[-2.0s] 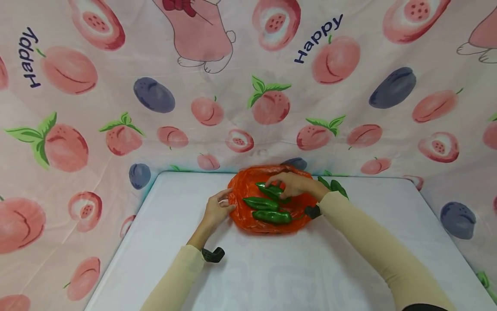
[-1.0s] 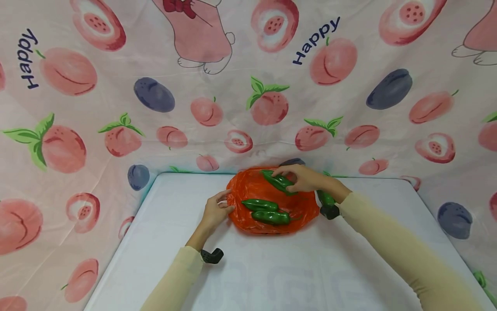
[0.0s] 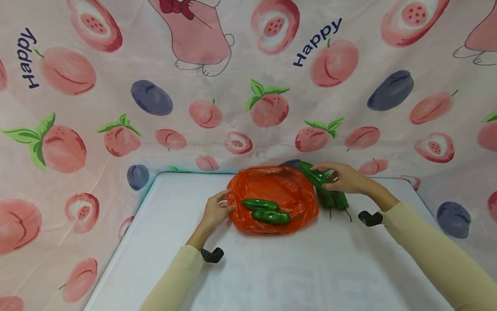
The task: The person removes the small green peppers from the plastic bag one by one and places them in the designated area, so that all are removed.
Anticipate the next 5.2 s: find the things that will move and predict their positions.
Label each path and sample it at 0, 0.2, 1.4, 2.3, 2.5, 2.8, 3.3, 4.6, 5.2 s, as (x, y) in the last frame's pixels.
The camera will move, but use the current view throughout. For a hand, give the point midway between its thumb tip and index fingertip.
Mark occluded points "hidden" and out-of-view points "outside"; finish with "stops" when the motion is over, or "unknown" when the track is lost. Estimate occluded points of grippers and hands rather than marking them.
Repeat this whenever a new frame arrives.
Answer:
green pepper: (316, 177) (327, 178) (361, 193) (355, 196) (355, 197) (356, 197) (356, 196) (355, 200) (355, 200)
right hand: (318, 179) (327, 179) (355, 186) (352, 191) (352, 192) (351, 193) (352, 193) (352, 189) (344, 178)

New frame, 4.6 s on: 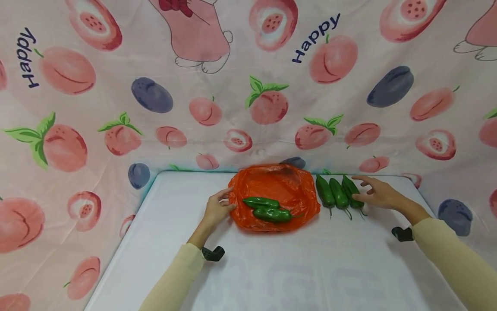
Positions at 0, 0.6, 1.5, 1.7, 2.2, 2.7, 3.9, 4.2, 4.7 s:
right hand: (352, 187) (344, 175) (322, 170) (318, 170) (300, 173) (278, 181) (263, 198) stops

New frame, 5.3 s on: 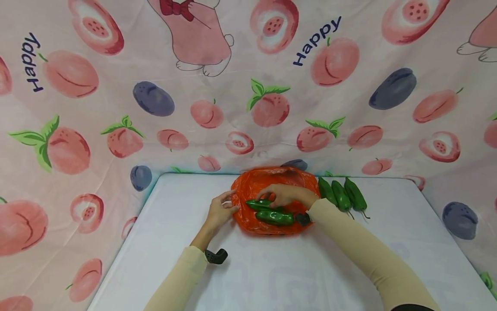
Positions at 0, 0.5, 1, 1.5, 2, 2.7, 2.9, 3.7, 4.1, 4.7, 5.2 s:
green pepper: (263, 205) (263, 204) (266, 196) (266, 188) (272, 183) (290, 188) (300, 192) (331, 207) (343, 218) (348, 228) (344, 237)
right hand: (264, 204) (264, 204) (265, 197) (267, 190) (273, 185) (291, 190) (300, 194) (332, 208) (344, 217) (348, 227) (345, 234)

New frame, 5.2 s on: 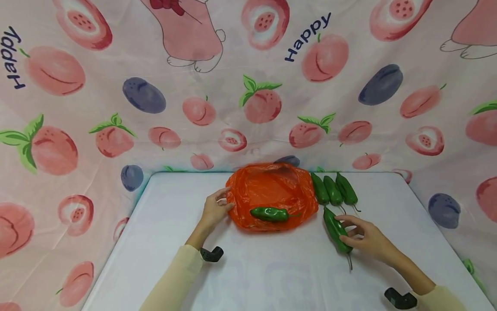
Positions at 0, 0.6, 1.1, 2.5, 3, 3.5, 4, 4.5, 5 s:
green pepper: (337, 231) (335, 235) (336, 235) (338, 245) stops
right hand: (337, 227) (334, 232) (334, 232) (340, 221) (337, 211) (333, 204) (327, 197) (311, 191) (297, 189)

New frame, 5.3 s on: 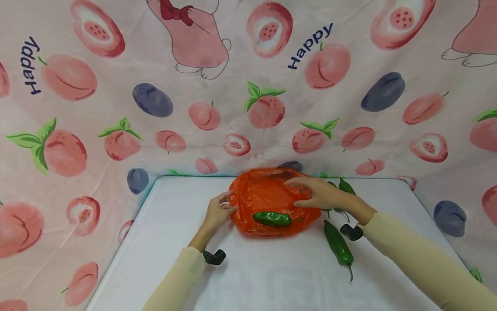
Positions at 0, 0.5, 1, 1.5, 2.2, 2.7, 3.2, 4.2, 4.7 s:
green pepper: (273, 219) (273, 219) (273, 219) (273, 219) (272, 218) (272, 218) (272, 219) (269, 209) (268, 201)
right hand: (290, 195) (278, 199) (270, 204) (268, 212) (270, 218) (270, 218) (270, 218) (268, 209) (267, 200)

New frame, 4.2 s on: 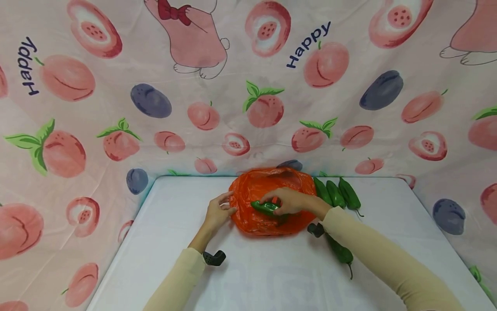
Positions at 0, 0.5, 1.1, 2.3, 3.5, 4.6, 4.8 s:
green pepper: (269, 209) (268, 201) (278, 197) (324, 202) (354, 226) (354, 236) (354, 236)
right hand: (268, 209) (267, 200) (277, 196) (324, 201) (353, 220) (353, 230) (353, 230)

